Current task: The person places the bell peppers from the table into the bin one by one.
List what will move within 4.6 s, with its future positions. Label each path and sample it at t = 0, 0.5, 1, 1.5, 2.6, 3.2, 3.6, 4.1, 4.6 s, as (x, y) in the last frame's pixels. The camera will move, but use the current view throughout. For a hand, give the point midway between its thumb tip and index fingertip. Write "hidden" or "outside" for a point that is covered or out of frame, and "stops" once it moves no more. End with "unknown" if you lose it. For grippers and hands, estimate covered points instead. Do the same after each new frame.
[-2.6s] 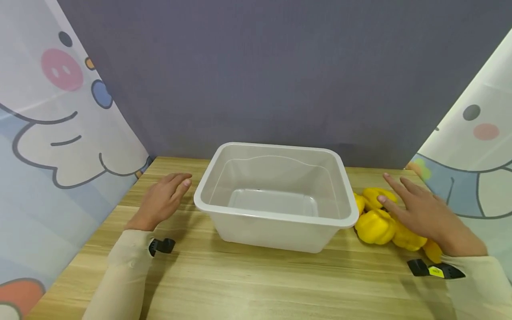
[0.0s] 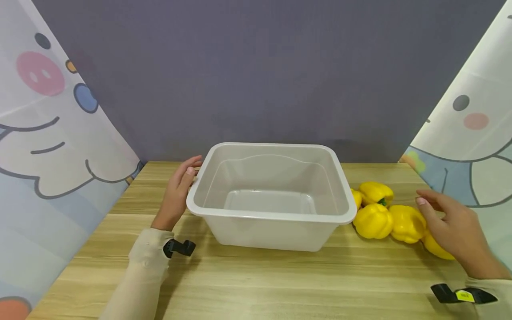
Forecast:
yellow bell pepper: (437, 246) (437, 246) (437, 246) (437, 246) (449, 239) (451, 240) (447, 236) (448, 225) (447, 218)
left hand: (192, 163) (198, 169) (201, 170) (200, 173) (199, 172) (202, 172) stops
right hand: (429, 197) (441, 207) (454, 216) (458, 223) (469, 229) (463, 236) (462, 234) (466, 221) (467, 215)

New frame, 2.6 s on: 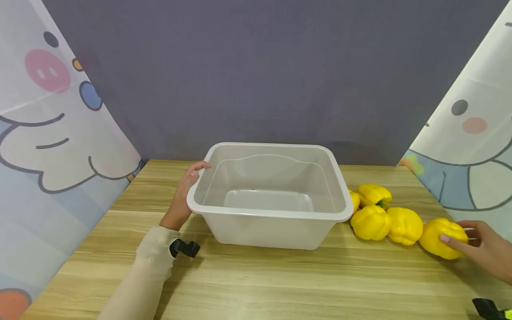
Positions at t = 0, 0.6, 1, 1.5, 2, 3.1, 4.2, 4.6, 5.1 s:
yellow bell pepper: (442, 238) (445, 239) (441, 235) (442, 224) (441, 216) (416, 193) (386, 178) (383, 176) (379, 175)
right hand: (466, 232) (460, 239) (459, 237) (463, 224) (464, 218) (436, 192) (406, 174) (401, 172) (396, 171)

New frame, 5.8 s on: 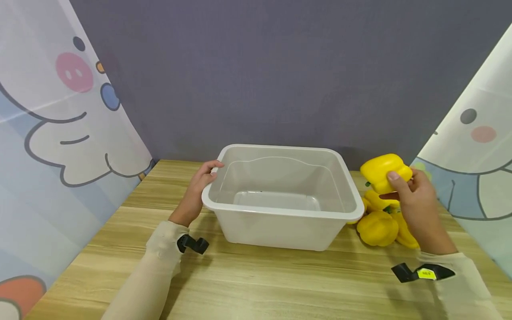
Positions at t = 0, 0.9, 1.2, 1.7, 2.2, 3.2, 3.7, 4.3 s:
yellow bell pepper: (385, 172) (379, 171) (376, 168) (372, 158) (365, 152) (342, 146) (333, 153) (323, 158)
right hand: (398, 173) (393, 170) (389, 166) (385, 154) (378, 146) (351, 141) (340, 147) (326, 152)

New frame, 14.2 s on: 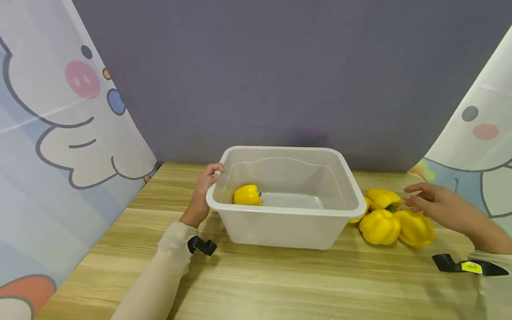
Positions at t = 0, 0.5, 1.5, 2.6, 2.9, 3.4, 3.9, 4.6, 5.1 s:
yellow bell pepper: (414, 228) (414, 228) (414, 228) (415, 229) (414, 228) (417, 229) (421, 224) (423, 215) (423, 206)
right hand: (410, 197) (420, 200) (431, 208) (422, 217) (420, 216) (424, 216) (431, 213) (432, 212) (430, 208)

